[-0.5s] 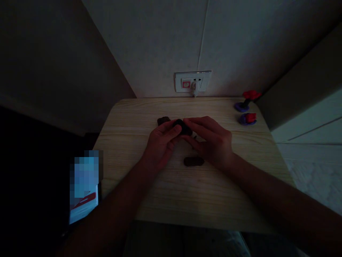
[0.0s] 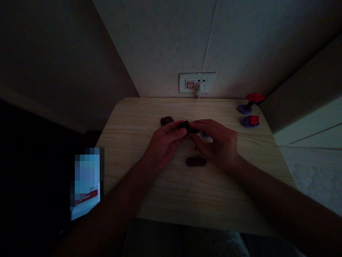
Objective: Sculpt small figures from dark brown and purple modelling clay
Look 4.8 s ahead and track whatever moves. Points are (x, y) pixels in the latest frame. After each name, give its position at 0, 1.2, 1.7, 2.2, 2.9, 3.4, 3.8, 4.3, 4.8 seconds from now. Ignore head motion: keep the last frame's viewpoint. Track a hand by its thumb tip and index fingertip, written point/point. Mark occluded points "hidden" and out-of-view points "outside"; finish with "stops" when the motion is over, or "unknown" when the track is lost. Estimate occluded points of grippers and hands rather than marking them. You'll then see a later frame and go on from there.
black clay piece: (186, 127) (190, 130) (193, 133) (190, 130) (196, 130) (194, 134) (196, 133) hidden hidden
left hand: (188, 130)/(184, 123) (191, 134)/(186, 125) (193, 139)/(190, 126) (191, 134)/(184, 128) (193, 134)/(189, 128) (193, 137)/(195, 127) (195, 136)/(197, 132) (196, 136)/(197, 124) (166, 122)/(171, 119)
right hand: (192, 135)/(187, 128) (192, 132)/(191, 128) (195, 134)/(193, 130) (188, 144)/(190, 124) (198, 135)/(192, 130) (195, 134)/(193, 136) (198, 125)/(184, 130) (205, 111)/(197, 115) (221, 97)/(219, 128)

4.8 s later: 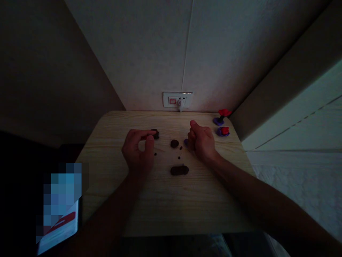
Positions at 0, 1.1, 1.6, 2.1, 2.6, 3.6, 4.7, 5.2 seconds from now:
black clay piece: hidden (191, 155) (192, 149) (193, 150) (188, 156) hidden hidden (169, 161)
left hand: (151, 136)/(155, 134) (155, 140)/(159, 140) (157, 151)/(156, 153) (165, 151)/(167, 154) (185, 149)/(186, 148) (171, 145)/(174, 146) (165, 140)/(165, 141) (164, 139)/(164, 140)
right hand: (195, 115)/(197, 139) (180, 158)/(175, 157) (184, 152)/(180, 152) (186, 138)/(181, 148) (183, 135)/(180, 150) (202, 116)/(212, 133) (178, 145)/(187, 158) (164, 169)/(166, 166)

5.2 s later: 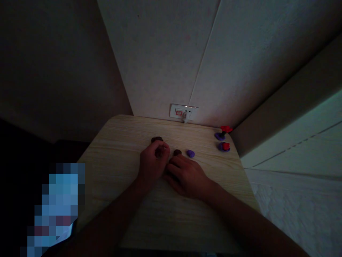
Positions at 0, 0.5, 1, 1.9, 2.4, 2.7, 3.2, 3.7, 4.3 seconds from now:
brown clay ball: (177, 153) (177, 153) (178, 152) (168, 145) (169, 145) (165, 144) (173, 145) (177, 150) (176, 153)
purple clay piece: (190, 153) (190, 153) (191, 153) (193, 153) (192, 153) (192, 153) (191, 149) (186, 149) (183, 155)
left hand: (168, 148)/(168, 149) (171, 152)/(173, 147) (177, 154)/(179, 148) (170, 145)/(167, 141) (175, 148)/(169, 141) (171, 146)/(166, 140) (176, 149)/(175, 140) (180, 155)/(176, 146) (181, 157)/(180, 150)
right hand: (166, 178)/(167, 175) (199, 144)/(194, 148) (190, 156)/(188, 152) (190, 157)/(192, 154) (190, 158)/(190, 150) (192, 159)/(189, 149) (190, 157)/(188, 146) (185, 157)/(185, 145) (182, 161)/(180, 153)

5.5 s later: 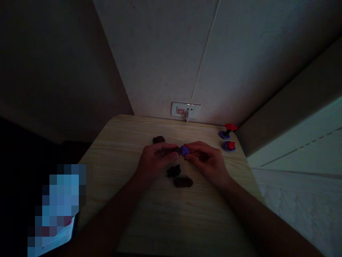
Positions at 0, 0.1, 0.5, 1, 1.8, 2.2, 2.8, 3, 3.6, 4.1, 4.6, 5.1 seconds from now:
brown clay ball: (177, 151) (177, 151) (179, 153) (171, 152) (171, 159) (171, 158) (170, 156) (169, 157) (168, 150) (179, 153) (177, 157) (181, 159)
purple clay piece: (184, 151) (184, 151) (188, 149) (187, 153) (185, 157) (183, 156) (184, 156) (183, 158) (183, 153) (185, 150) (183, 157) (185, 159)
left hand: (181, 155)/(177, 147) (181, 156)/(177, 148) (182, 154)/(181, 148) (182, 157)/(180, 152) (181, 156)/(183, 159) (186, 162)/(180, 159) (181, 155)/(182, 153) (179, 154)/(181, 156) (166, 150)/(176, 136) (182, 159)/(177, 151) (184, 165)/(173, 155) (183, 163)/(180, 155)
right hand: (186, 157)/(185, 148) (185, 157)/(183, 148) (184, 158)/(185, 145) (186, 153)/(181, 152) (183, 159)/(183, 155) (183, 161)/(186, 154) (187, 156)/(187, 158) (186, 157)/(186, 159) (186, 151)/(185, 152) (185, 158)/(187, 152) (187, 163)/(187, 157) (182, 170)/(182, 151)

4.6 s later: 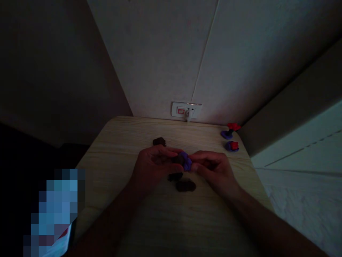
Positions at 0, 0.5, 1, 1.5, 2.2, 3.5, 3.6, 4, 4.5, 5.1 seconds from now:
brown clay ball: (179, 161) (182, 163) (183, 158) (185, 163) (182, 156) (182, 160) (182, 161) (182, 161) (182, 156) (184, 153)
purple clay piece: (185, 161) (187, 163) (188, 158) (189, 164) (189, 159) (185, 156) (185, 157) (185, 157) (184, 158) (187, 150)
left hand: (186, 169)/(174, 158) (186, 167)/(182, 158) (181, 160)/(179, 154) (183, 163)/(184, 160) (190, 165)/(185, 148) (181, 165)/(181, 154) (181, 167)/(180, 155) (182, 164)/(180, 158) (180, 157)/(178, 154) (185, 160)/(177, 144)
right hand: (190, 167)/(189, 160) (185, 174)/(183, 154) (187, 171)/(187, 150) (186, 172)/(181, 161) (187, 166)/(188, 155) (185, 166)/(190, 151) (186, 166)/(188, 154) (188, 166)/(184, 159) (184, 165)/(181, 157) (186, 159)/(186, 149)

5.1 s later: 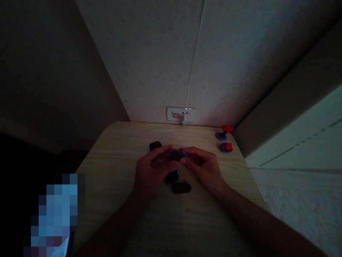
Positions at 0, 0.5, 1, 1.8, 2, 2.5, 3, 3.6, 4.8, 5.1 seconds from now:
brown clay ball: (176, 156) (178, 157) (177, 155) (188, 142) (187, 145) (187, 150) (187, 150) (187, 150) (195, 165) (198, 169)
purple clay piece: (180, 153) (181, 155) (180, 156) (186, 144) (185, 147) (190, 149) (190, 149) (190, 149) (189, 162) (191, 165)
brown clay log: (182, 188) (182, 188) (182, 188) (182, 188) (182, 188) (182, 188) (180, 188) (207, 162) (213, 174) (214, 178)
left hand: (179, 163)/(172, 148) (179, 162)/(175, 156) (173, 154)/(168, 140) (167, 150)/(166, 148) (166, 151)/(166, 149) (162, 149)/(164, 148) (166, 154)/(170, 160) (174, 154)/(176, 148) (201, 174)/(192, 154) (198, 175)/(194, 158)
right hand: (179, 162)/(180, 152) (178, 163)/(179, 157) (178, 167)/(176, 148) (190, 148)/(189, 140) (194, 152)/(189, 144) (201, 145)/(198, 140) (183, 199)/(180, 184) (204, 166)/(202, 165) (208, 181)/(205, 170) (209, 183)/(207, 172)

